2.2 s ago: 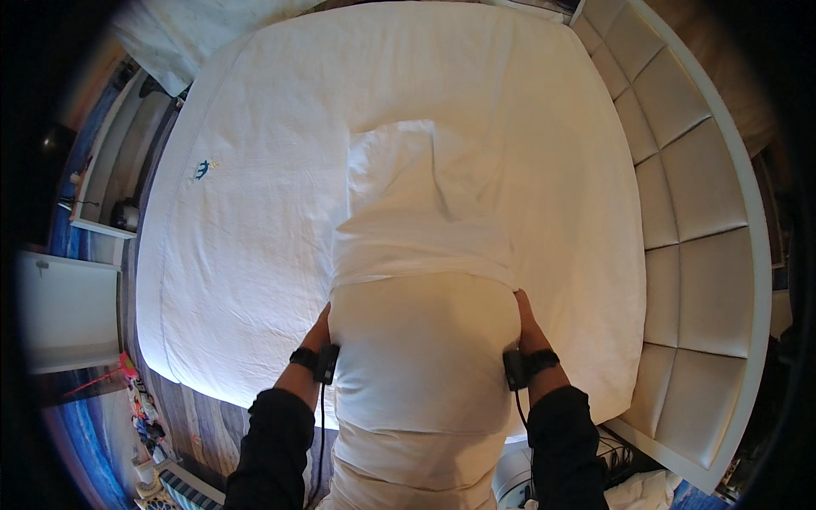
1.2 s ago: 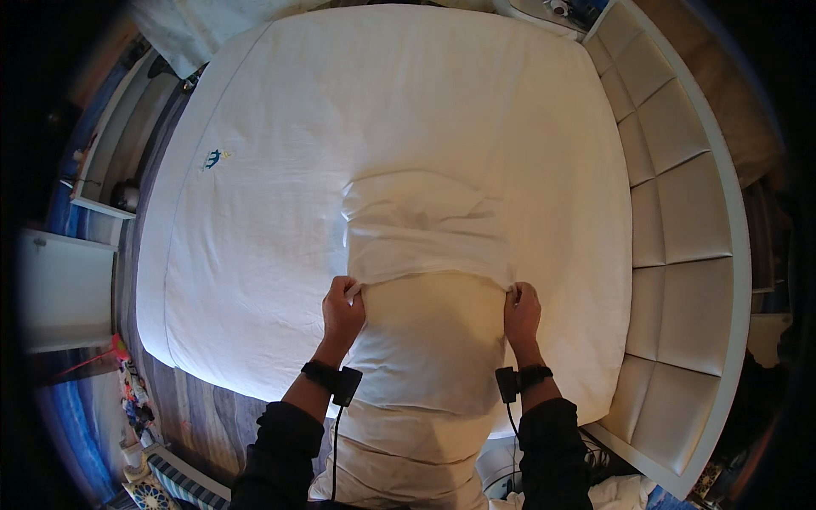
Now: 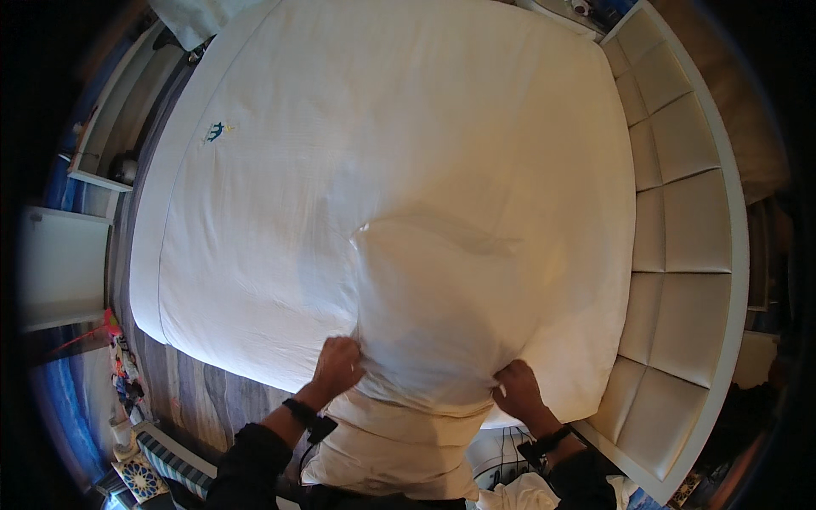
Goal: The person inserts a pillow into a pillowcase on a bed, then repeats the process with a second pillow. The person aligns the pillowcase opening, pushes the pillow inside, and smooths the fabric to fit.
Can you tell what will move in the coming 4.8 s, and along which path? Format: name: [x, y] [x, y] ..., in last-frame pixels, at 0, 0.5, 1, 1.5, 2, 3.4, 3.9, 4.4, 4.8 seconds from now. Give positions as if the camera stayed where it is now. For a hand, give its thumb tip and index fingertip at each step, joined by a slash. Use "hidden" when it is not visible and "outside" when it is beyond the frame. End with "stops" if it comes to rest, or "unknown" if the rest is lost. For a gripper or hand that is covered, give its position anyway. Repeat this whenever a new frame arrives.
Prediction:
white pillow: [418, 382] [423, 360] [416, 376] [421, 379] [433, 380] [423, 366] [423, 378] [422, 382] [416, 387]
white pillowcase: [436, 312] [442, 276] [434, 296] [444, 298] [457, 321] [435, 307] [438, 318] [447, 314] [438, 343]
left hand: [363, 364]/[357, 360] [371, 286]/[372, 278] [346, 346]/[355, 344] [360, 356]/[354, 354] [365, 364]/[372, 357] [369, 305]/[384, 303] [356, 378]/[359, 366] [348, 367]/[347, 363] [337, 356]/[333, 355]
right hand: [498, 388]/[497, 378] [502, 324]/[504, 324] [503, 383]/[503, 376] [505, 382]/[511, 380] [456, 445]/[460, 444] [507, 353]/[496, 345] [487, 416]/[490, 404] [491, 408]/[498, 403] [454, 449]/[455, 444]

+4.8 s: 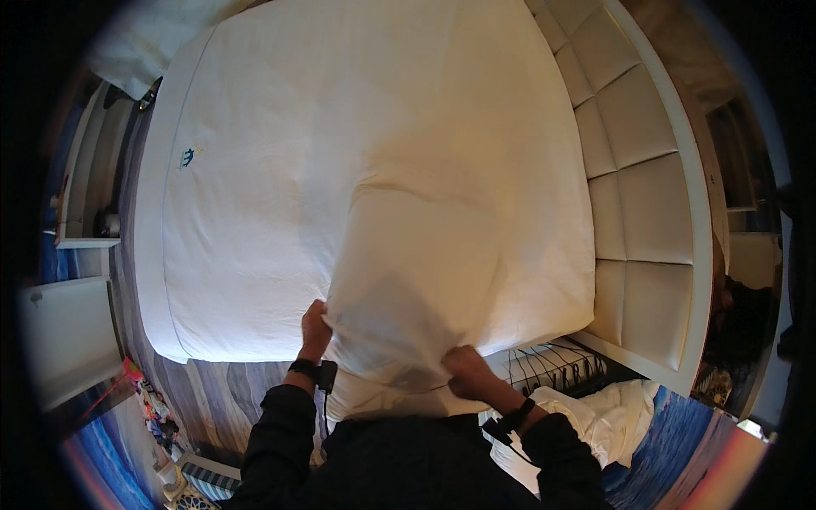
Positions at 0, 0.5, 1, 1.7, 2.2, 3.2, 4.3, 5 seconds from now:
white pillow: [405, 319] [399, 314] [408, 312] [411, 309] [415, 310] [420, 310] [409, 254] [396, 258]
white pillowcase: [414, 274] [400, 274] [408, 279] [417, 258] [421, 276] [426, 267] [436, 208] [419, 228]
left hand: [333, 310]/[329, 311] [330, 348]/[331, 347] [333, 348]/[333, 347] [368, 321]/[371, 322] [371, 360]/[373, 358] [373, 323]/[375, 313] [377, 250]/[376, 221] [331, 321]/[335, 312]
right hand: [454, 369]/[454, 363] [456, 362]/[458, 357] [465, 372]/[467, 368] [456, 342]/[453, 338] [454, 373]/[450, 369] [473, 334]/[466, 324] [453, 285]/[469, 264] [409, 336]/[409, 322]

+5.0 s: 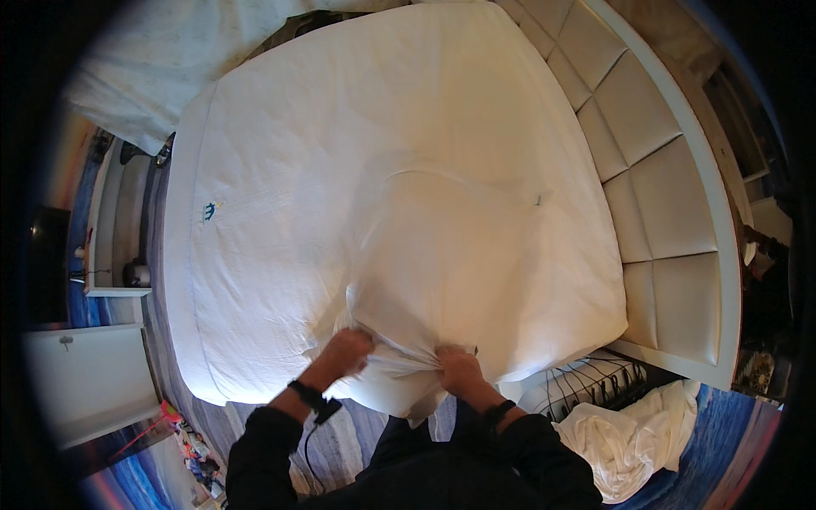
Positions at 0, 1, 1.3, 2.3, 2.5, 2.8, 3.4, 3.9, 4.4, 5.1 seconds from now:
white pillow: [421, 293] [431, 310] [443, 305] [476, 326] [474, 319] [473, 312] [467, 309] [475, 311] [465, 312] [480, 313]
white pillowcase: [440, 261] [448, 265] [459, 255] [473, 274] [472, 273] [467, 268] [464, 271] [472, 275] [461, 275] [477, 276]
left hand: [363, 360]/[365, 351] [380, 314]/[381, 306] [384, 313]/[394, 318] [420, 286]/[418, 287] [414, 268]/[413, 276] [413, 278]/[413, 289] [416, 269]/[406, 260] [412, 241]/[412, 244] [398, 231]/[398, 235] [446, 261]/[439, 248]
right hand: [440, 368]/[439, 355] [481, 383]/[483, 373] [472, 373]/[473, 357] [518, 308]/[520, 289] [473, 285]/[466, 260] [426, 272]/[415, 251] [437, 262]/[440, 257] [438, 242]/[448, 239] [430, 231]/[434, 229] [454, 274]/[456, 269]

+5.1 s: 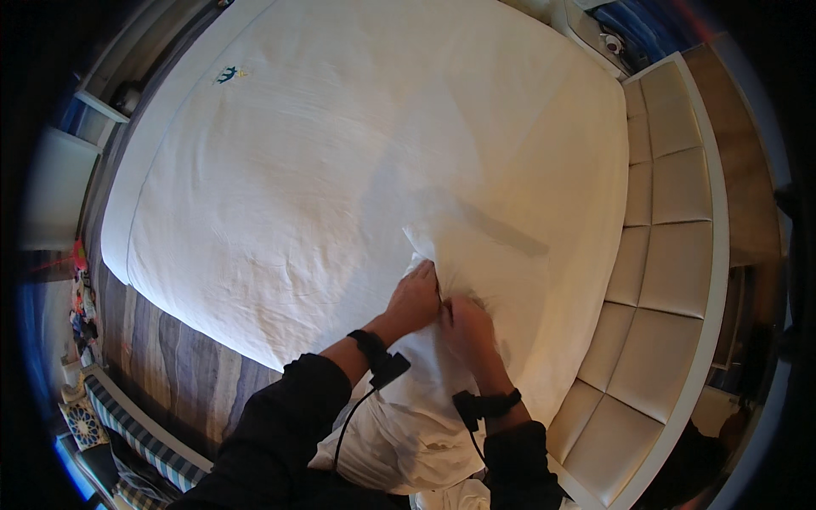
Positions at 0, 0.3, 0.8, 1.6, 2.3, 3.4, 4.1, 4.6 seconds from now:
white pillow: [444, 363] [446, 360] [440, 352] [435, 356] [437, 355] [430, 363] [429, 352] [448, 376]
white pillowcase: [463, 325] [465, 320] [460, 314] [452, 315] [450, 319] [441, 329] [439, 329] [454, 361]
left hand: [439, 290]/[441, 271] [435, 266]/[428, 251] [411, 254]/[409, 255] [403, 338]/[395, 316] [397, 372]/[397, 360] [358, 402]/[354, 396] [354, 414]/[348, 409] [357, 452]/[356, 445]
right hand: [442, 311]/[447, 306] [430, 315]/[437, 292] [419, 296]/[425, 269] [407, 291]/[416, 289] [412, 254]/[433, 230] [417, 440]/[429, 423] [476, 415]/[480, 402] [465, 457]/[465, 448]

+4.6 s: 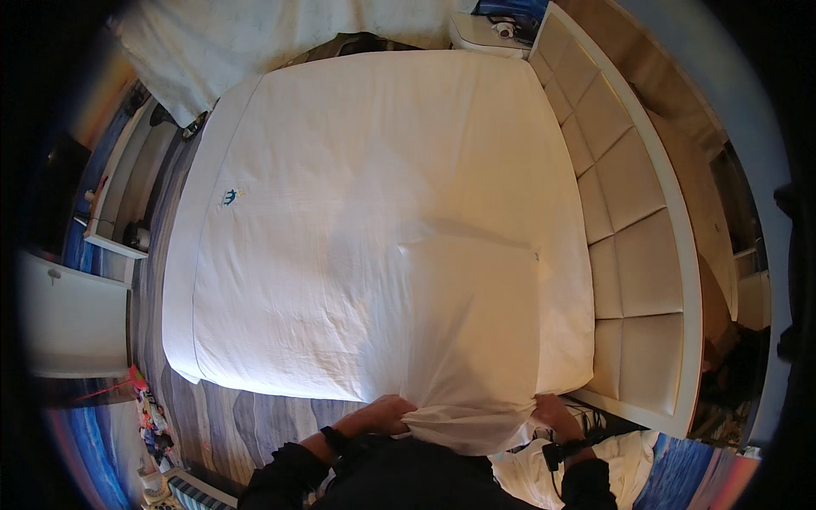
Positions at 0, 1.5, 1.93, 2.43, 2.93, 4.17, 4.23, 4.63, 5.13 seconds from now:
white pillow: [469, 351] [471, 353] [481, 351] [471, 347] [461, 346] [431, 294] [424, 298] [388, 316] [396, 313]
white pillowcase: [469, 338] [473, 347] [489, 338] [472, 340] [463, 343] [434, 267] [425, 269] [390, 280] [400, 284]
left hand: [412, 426]/[411, 422] [390, 412]/[384, 404] [427, 387]/[426, 384] [389, 396]/[382, 387] [381, 417]/[377, 412] [376, 410]/[372, 409] [362, 409]/[356, 412] [336, 363]/[335, 361] [380, 347]/[378, 339]
right hand: [517, 419]/[517, 413] [482, 433]/[494, 422] [456, 401]/[470, 383] [501, 405]/[503, 394] [475, 432]/[483, 419] [344, 436]/[339, 428] [349, 433]/[346, 428] [437, 372]/[441, 366] [430, 409]/[434, 394]

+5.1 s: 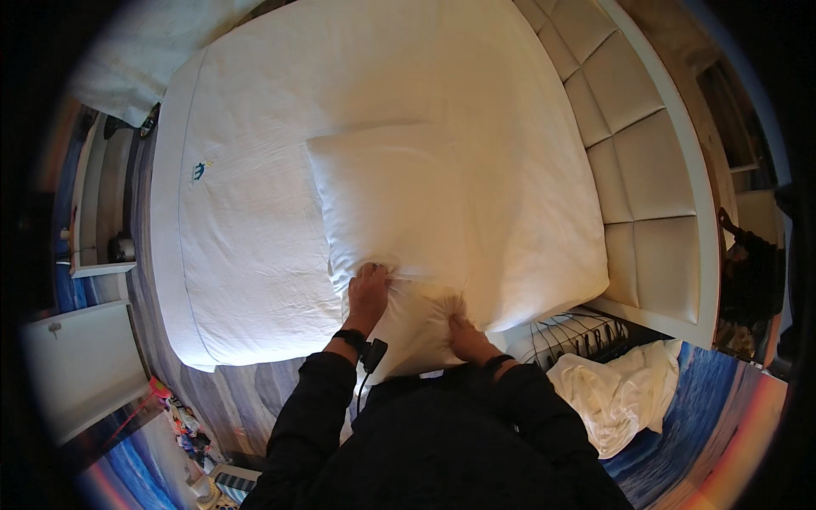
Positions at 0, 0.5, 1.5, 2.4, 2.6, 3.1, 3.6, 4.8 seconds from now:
white pillow: [398, 242] [395, 241] [396, 252] [401, 255] [401, 255] [401, 258] [398, 263] [446, 257]
white pillowcase: [395, 210] [393, 218] [393, 226] [393, 219] [395, 217] [394, 223] [389, 233] [449, 234]
left hand: [387, 282]/[384, 273] [392, 310]/[386, 308] [360, 321]/[357, 315] [336, 336]/[333, 332] [345, 343]/[344, 349] [346, 329]/[343, 330] [357, 321]/[356, 321] [368, 310]/[367, 316]
right hand: [452, 338]/[452, 322] [416, 310]/[418, 292] [454, 315]/[457, 302] [486, 301]/[489, 299] [492, 305]/[493, 303] [481, 290]/[488, 288] [447, 294]/[457, 303] [471, 344]/[484, 331]

